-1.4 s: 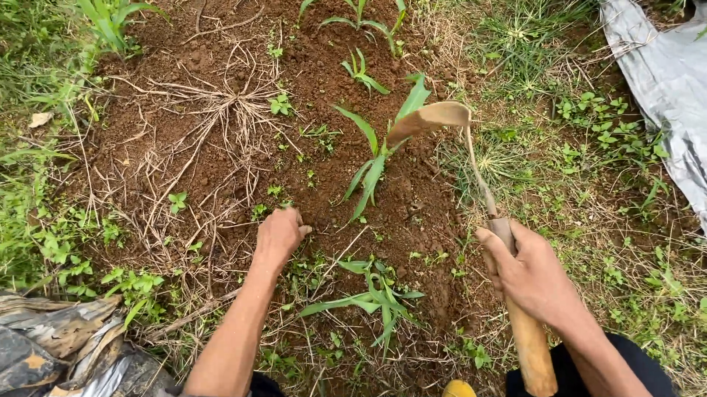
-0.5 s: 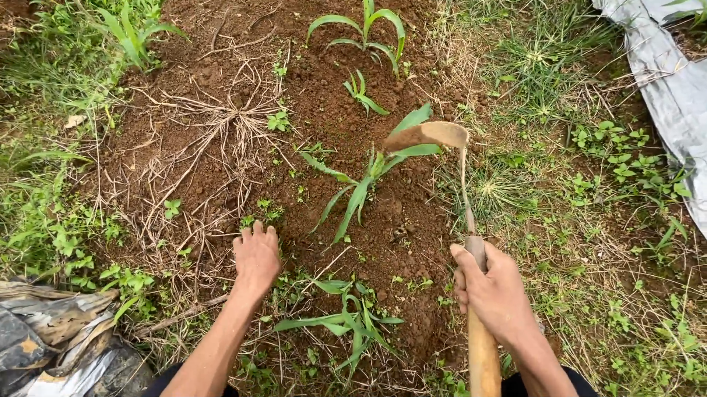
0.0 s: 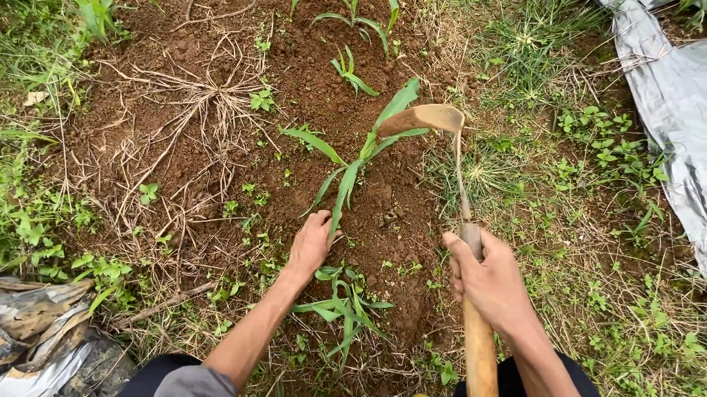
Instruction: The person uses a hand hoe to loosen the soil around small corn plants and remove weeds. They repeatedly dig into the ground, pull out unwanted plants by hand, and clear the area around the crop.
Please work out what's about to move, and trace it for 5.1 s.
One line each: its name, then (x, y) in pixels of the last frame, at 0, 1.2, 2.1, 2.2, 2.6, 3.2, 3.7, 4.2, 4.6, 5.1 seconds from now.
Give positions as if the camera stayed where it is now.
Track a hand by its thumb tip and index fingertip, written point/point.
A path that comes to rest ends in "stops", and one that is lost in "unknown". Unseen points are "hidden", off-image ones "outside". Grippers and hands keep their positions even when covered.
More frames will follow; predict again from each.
hand hoe with curved blade and wooden handle: (468, 223) (474, 225) (465, 231) (466, 232) (472, 240) (494, 284) (506, 352) (509, 340) (489, 322) (502, 298)
left hand: (337, 218)/(338, 220) (271, 219)/(280, 221) (240, 256)/(250, 271) (234, 254)/(236, 268) (300, 254)/(308, 247) (405, 343)/(408, 320) (422, 300)/(407, 272) (413, 367)/(420, 341) (309, 254)/(298, 268) (364, 200)/(336, 165)
right hand: (447, 239)/(449, 256) (453, 241)/(454, 259) (450, 249)/(453, 265) (450, 247)/(454, 264) (460, 253)/(464, 277) (487, 291)/(496, 316) (501, 366)/(508, 391) (496, 344)/(506, 367) (476, 324)/(482, 343) (491, 307)/(496, 327)

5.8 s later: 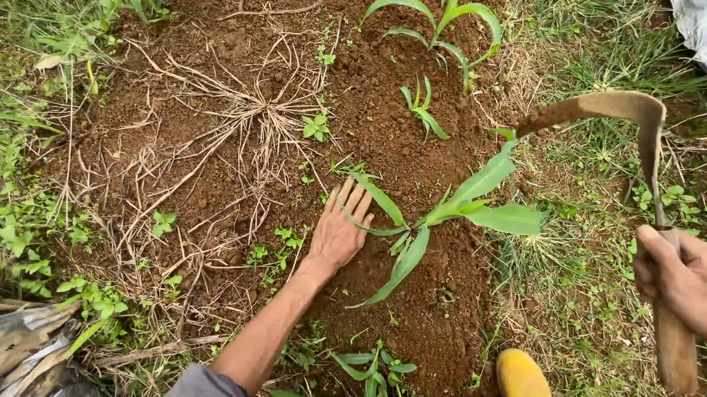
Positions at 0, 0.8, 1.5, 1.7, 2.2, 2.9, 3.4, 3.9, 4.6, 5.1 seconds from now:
hand hoe with curved blade and wooden handle: (662, 224) (457, 115) (483, 125) (471, 147) (485, 143) (518, 151) (517, 153) (513, 157) (516, 156) (486, 170)
left hand: (371, 217)/(371, 190) (376, 191)/(373, 182) (394, 210)/(394, 206) (383, 191)/(372, 174) (362, 193)/(368, 194) (435, 258)/(411, 229) (393, 257)/(401, 259) (440, 260)/(440, 234) (433, 239)/(430, 232) (380, 230)/(383, 225)
right hand: (641, 231)/(648, 266) (455, 125)/(473, 138) (477, 132)/(498, 146) (469, 155)/(486, 166) (482, 150)/(497, 164) (511, 161)/(537, 175) (510, 162)/(534, 177) (507, 165)/(528, 178) (513, 165)/(527, 181) (492, 189)/(498, 198)

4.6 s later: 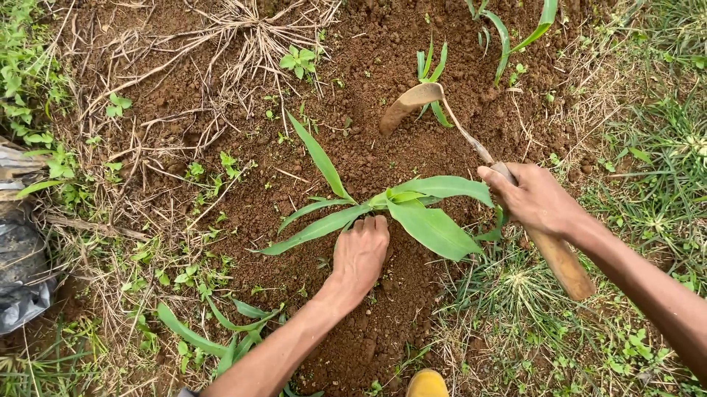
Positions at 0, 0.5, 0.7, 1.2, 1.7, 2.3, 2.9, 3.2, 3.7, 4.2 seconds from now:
hand hoe with curved blade and wooden handle: (496, 168) (460, 174) (471, 156) (430, 140) (422, 139) (471, 156) (473, 204) (471, 191) (474, 187) (466, 217)
left hand: (371, 229)/(376, 222) (294, 189)/(309, 189) (322, 124)/(324, 100) (296, 126)/(303, 116) (296, 110)/(301, 77) (343, 162)/(350, 151) (306, 228)/(308, 201) (302, 219)/(311, 184) (317, 247)/(300, 213) (405, 239)/(332, 170)
right hand: (488, 176)/(498, 202) (457, 197)/(462, 211) (458, 172)/(470, 198) (423, 147)/(429, 173) (410, 144)/(422, 168) (460, 171)/(474, 195) (459, 213)/(462, 224) (461, 200)/(457, 213) (468, 192)/(463, 203) (463, 242)/(479, 252)

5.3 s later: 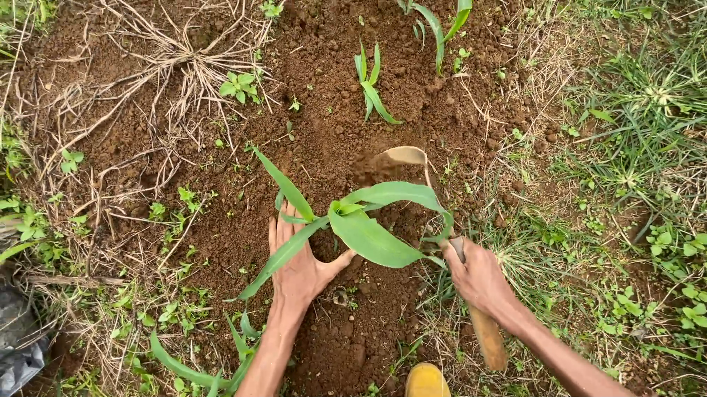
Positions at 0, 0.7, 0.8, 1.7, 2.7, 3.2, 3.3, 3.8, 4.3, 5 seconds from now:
hand hoe with curved blade and wooden handle: (454, 241) (445, 279) (439, 292) (480, 277) (442, 261) (476, 302) (474, 325) (433, 318) (449, 324) (461, 322)
left hand: (359, 254)/(299, 200) (371, 251)/(294, 205) (369, 245)/(295, 202) (353, 236)/(296, 194) (316, 246)/(288, 195) (319, 254)/(288, 213) (336, 263)/(298, 215) (360, 271)/(302, 204) (361, 272)/(299, 203) (366, 253)/(310, 194)
right hand: (449, 256)/(450, 276) (438, 286)/(438, 307) (431, 301)/(433, 321) (469, 281)/(468, 302) (432, 266)/(434, 287) (464, 310)/(470, 331) (465, 337)/(475, 353) (424, 326)/(433, 317) (440, 332)/(444, 344) (451, 331)/(457, 351)

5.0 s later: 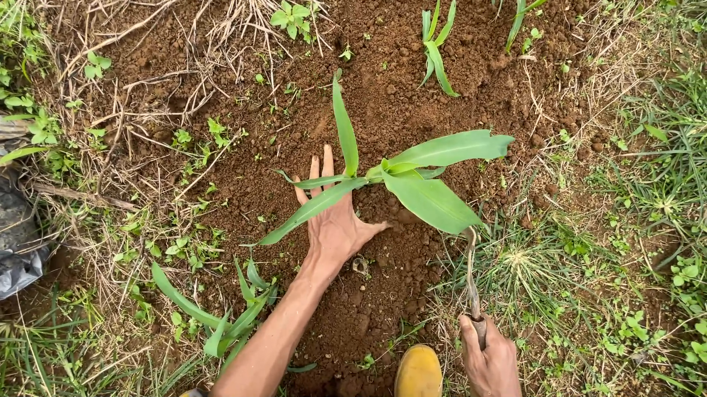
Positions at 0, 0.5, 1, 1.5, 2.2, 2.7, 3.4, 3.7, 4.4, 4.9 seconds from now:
hand hoe with curved blade and wooden handle: (477, 316) (476, 313) (476, 324) (466, 314) (463, 314) (464, 313) (466, 310) (464, 310) (445, 297) (443, 291)
left hand: (395, 229)/(353, 155) (393, 212)/(352, 157) (347, 219)/(324, 179) (361, 211)/(349, 191) (359, 193)/(349, 191) (359, 211)/(342, 178) (371, 220)/(338, 161) (366, 202)/(341, 160) (371, 211)/(347, 170) (367, 208)/(348, 171)
right hand: (465, 323)/(466, 344) (463, 319)/(463, 337) (463, 332)/(464, 352) (456, 321)/(453, 337) (451, 321)/(449, 341) (451, 319)/(451, 339) (454, 314)/(451, 337) (451, 315)/(449, 337) (432, 304)/(439, 304) (430, 297)/(438, 302)

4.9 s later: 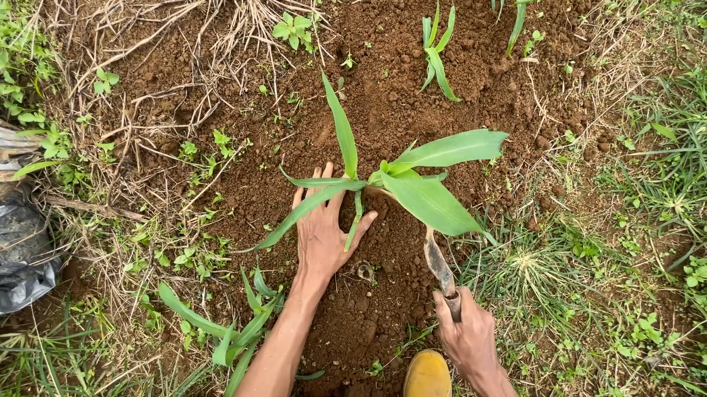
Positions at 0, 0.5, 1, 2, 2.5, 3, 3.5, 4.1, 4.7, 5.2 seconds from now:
hand hoe with curved blade and wooden handle: (451, 294) (476, 315) (477, 311) (461, 249) (467, 225) (473, 203) (467, 162) (464, 199) (478, 206) (454, 226)
left hand: (373, 213)/(353, 176) (376, 214)/(359, 179) (391, 203)/(349, 150) (355, 180)/(361, 156) (391, 158)/(395, 139) (363, 184)/(376, 162) (357, 139)/(361, 102) (360, 148)/(368, 127) (345, 142)/(343, 148) (350, 128)/(369, 116)
right hand: (438, 301)/(446, 305) (464, 322)/(471, 326) (464, 316)/(469, 317) (449, 256)/(446, 274) unknown

